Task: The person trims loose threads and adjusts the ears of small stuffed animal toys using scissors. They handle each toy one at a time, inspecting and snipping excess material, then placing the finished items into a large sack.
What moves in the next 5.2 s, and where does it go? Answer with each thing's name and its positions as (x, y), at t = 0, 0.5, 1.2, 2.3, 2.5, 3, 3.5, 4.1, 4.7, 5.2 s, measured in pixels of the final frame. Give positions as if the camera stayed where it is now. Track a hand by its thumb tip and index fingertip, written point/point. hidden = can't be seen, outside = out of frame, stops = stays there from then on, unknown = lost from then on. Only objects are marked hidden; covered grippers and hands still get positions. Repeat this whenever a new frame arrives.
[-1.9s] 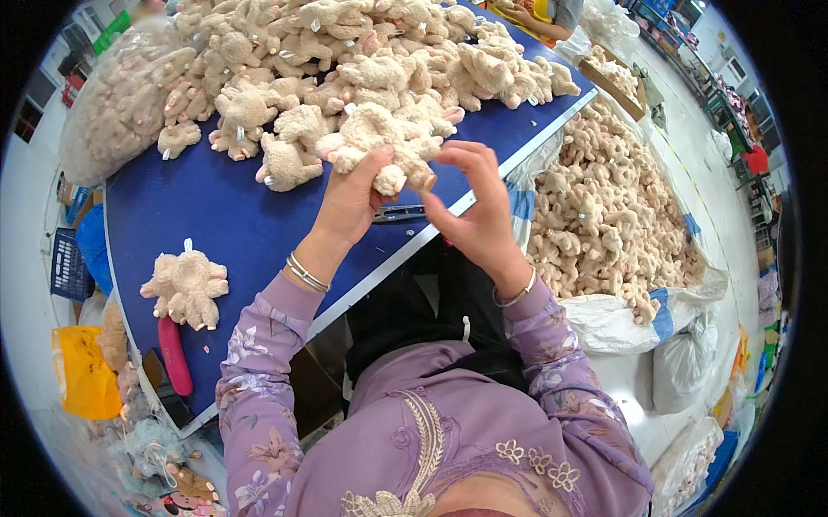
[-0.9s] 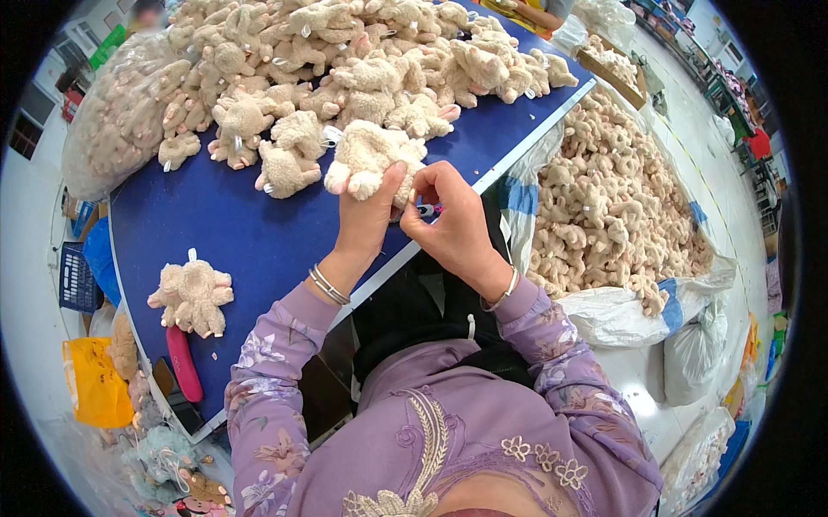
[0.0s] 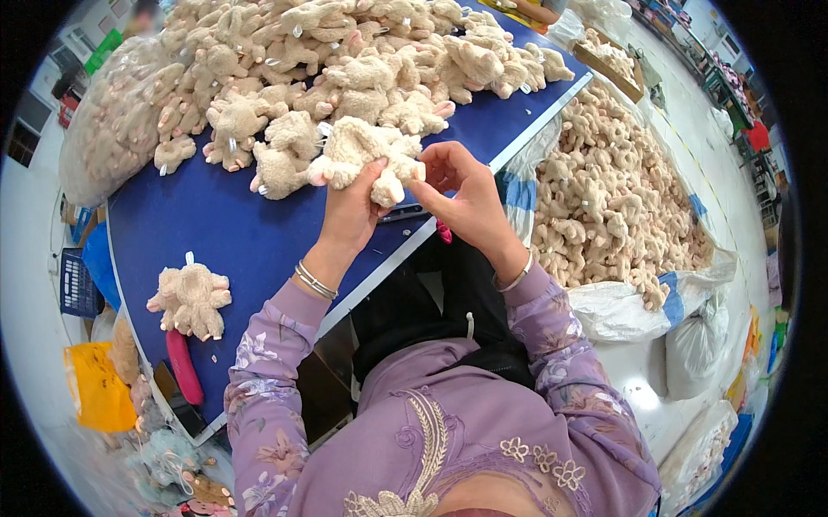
cream plush bunny toy: (367, 158) (417, 132) hidden hidden hidden hidden hidden hidden hidden hidden
cream plush bunny toy: (279, 172) (279, 172) (360, 165) (402, 169) (388, 145) (399, 154) (296, 130) (442, 192) hidden hidden
left hand: (380, 159)/(382, 150) (373, 147)/(370, 137) (346, 166)/(366, 147) (393, 161)/(392, 145) (382, 155)/(385, 135) (400, 168)/(395, 144) (288, 132)/(299, 133) (415, 203)/(420, 183) (372, 173)/(378, 187) (366, 163)/(372, 177)
right hand: (417, 182)/(427, 167) (494, 153)/(498, 150) (417, 183)/(415, 163) (440, 179)/(441, 155) (457, 162)/(453, 157) (424, 188)/(415, 171) (488, 183)/(498, 175) (473, 215)/(457, 198) (677, 104)/(671, 104) (550, 232)/(552, 238)

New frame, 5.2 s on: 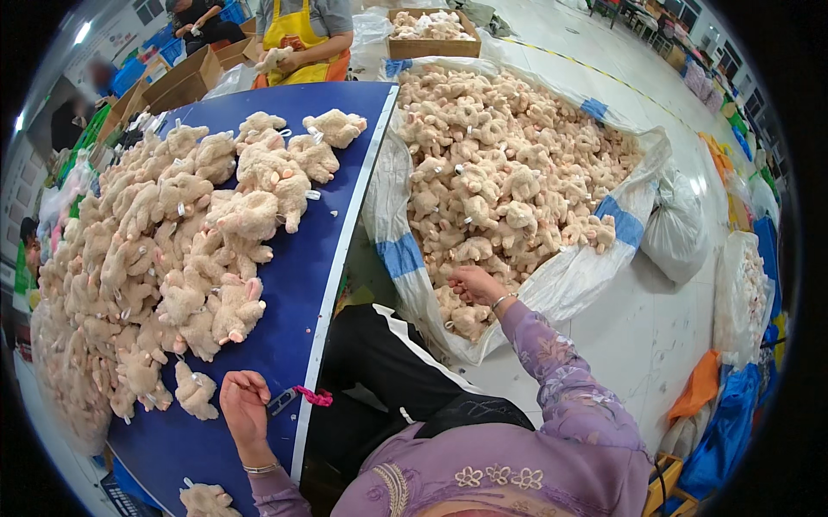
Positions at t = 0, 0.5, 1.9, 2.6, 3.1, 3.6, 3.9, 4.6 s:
left hand: (229, 382)/(244, 383) (215, 384)/(229, 386) (213, 384)/(225, 385) (219, 389)/(229, 391) (223, 399)/(230, 401) stops
right hand: (449, 274)/(455, 279) (717, 134)/(719, 122) (445, 79)/(450, 69) (396, 163)/(395, 166) (348, 181)/(346, 179) (317, 218)/(315, 218) stops

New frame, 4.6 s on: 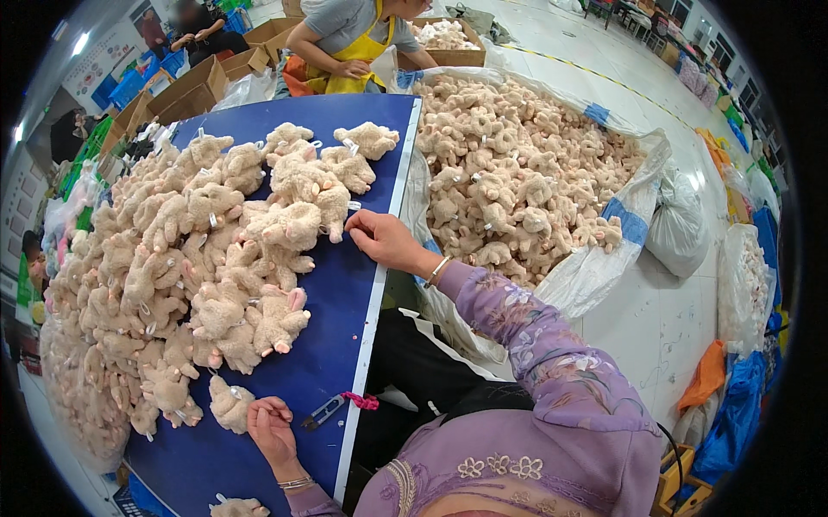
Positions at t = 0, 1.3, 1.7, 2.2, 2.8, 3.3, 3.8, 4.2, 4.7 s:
large white sack with blue stripes, full of plush toys: (520, 184) (520, 184) (520, 184) (509, 218) (513, 222) (534, 219) (532, 201) (546, 205) (535, 207)
left hand: (260, 408)/(268, 409) (259, 405)/(267, 408) (254, 405)/(262, 406) (243, 404)/(254, 408) (482, 354)/(484, 357) (492, 342)/(495, 336) (457, 336)/(453, 328) (468, 375)/(463, 371) (470, 355)/(464, 345)
right hand: (354, 233)/(351, 230) (354, 235)/(352, 232) (376, 228)/(371, 229) (542, 325)/(549, 317) (536, 375)/(540, 371) (591, 386)/(592, 392) (563, 380)/(566, 382) (567, 386)/(571, 385) (533, 349)/(538, 353)

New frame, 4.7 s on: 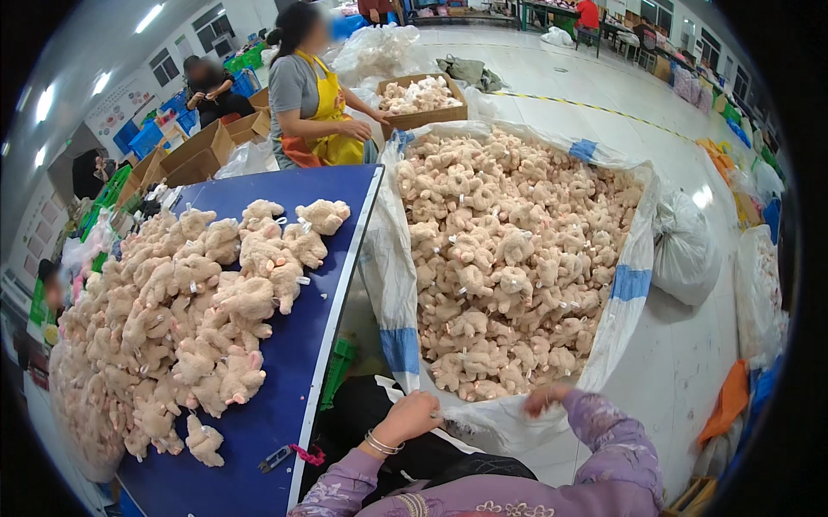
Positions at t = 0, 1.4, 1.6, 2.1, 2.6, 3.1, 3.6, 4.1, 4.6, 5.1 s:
large white sack with blue stripes, full of plush toys: (511, 265) (503, 258) (505, 265) (510, 272) (512, 266) (506, 279) (504, 283) (510, 279) stops
left hand: (438, 420)/(433, 410) (441, 422)/(435, 416) (444, 425)/(438, 418) (451, 431)/(446, 422) stops
right hand: (524, 409)/(532, 412) (482, 360)/(494, 356) (422, 335)/(423, 347) (361, 340)/(368, 340) (375, 316)/(385, 321) (390, 337)/(394, 330) (396, 351)/(399, 350) (395, 353)/(404, 355) (396, 355)/(408, 360) (395, 358)/(406, 362)

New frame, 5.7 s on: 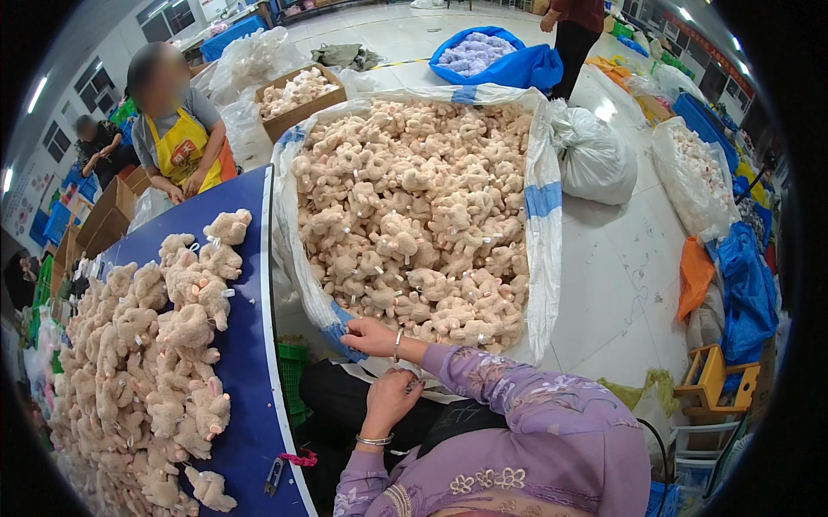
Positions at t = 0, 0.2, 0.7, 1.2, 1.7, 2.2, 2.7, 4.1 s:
large white sack with blue stripes, full of plush toys: (417, 222) (417, 223) (413, 225) (413, 224) (413, 221) (416, 219) (410, 258) (410, 258)
left hand: (421, 385)/(413, 382) (421, 384)/(413, 382) (425, 382)/(416, 380) (424, 381)/(417, 379) (426, 381)/(417, 379) (423, 379)/(413, 377) (414, 415)/(409, 410) (249, 437)/(275, 454)
right hand: (343, 340)/(353, 341) (342, 340)/(353, 341) (350, 340)/(360, 342) (349, 340)/(361, 341) (351, 340)/(362, 341) (354, 338)/(368, 338) (351, 296)/(344, 290) (274, 409)/(296, 420)

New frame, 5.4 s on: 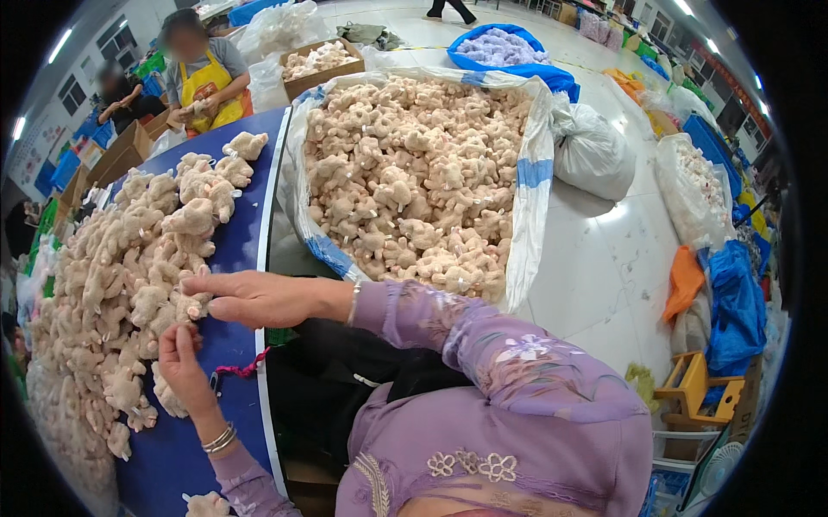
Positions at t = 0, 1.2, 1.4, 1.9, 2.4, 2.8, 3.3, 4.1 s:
cream plush bunny toy: (189, 295) (189, 295) (189, 295) (189, 295) (189, 295) (188, 322) (202, 366) (227, 355)
thread snips with pink cord: (215, 385) (215, 385) (206, 400) (187, 431) stops
left hand: (189, 324)/(196, 322) (193, 387)/(194, 383) (233, 381)/(220, 367) (241, 394)/(226, 381) (238, 393)/(219, 382) (232, 394)/(209, 382) (198, 374)/(191, 356) (233, 364)/(222, 349)
right hand: (215, 325)/(189, 298) (503, 33)/(486, 29) (329, 161)/(326, 173) (235, 324)/(218, 280) (231, 315)/(222, 287) (215, 321)/(201, 307) (238, 384)/(204, 368) (301, 248)/(283, 207)

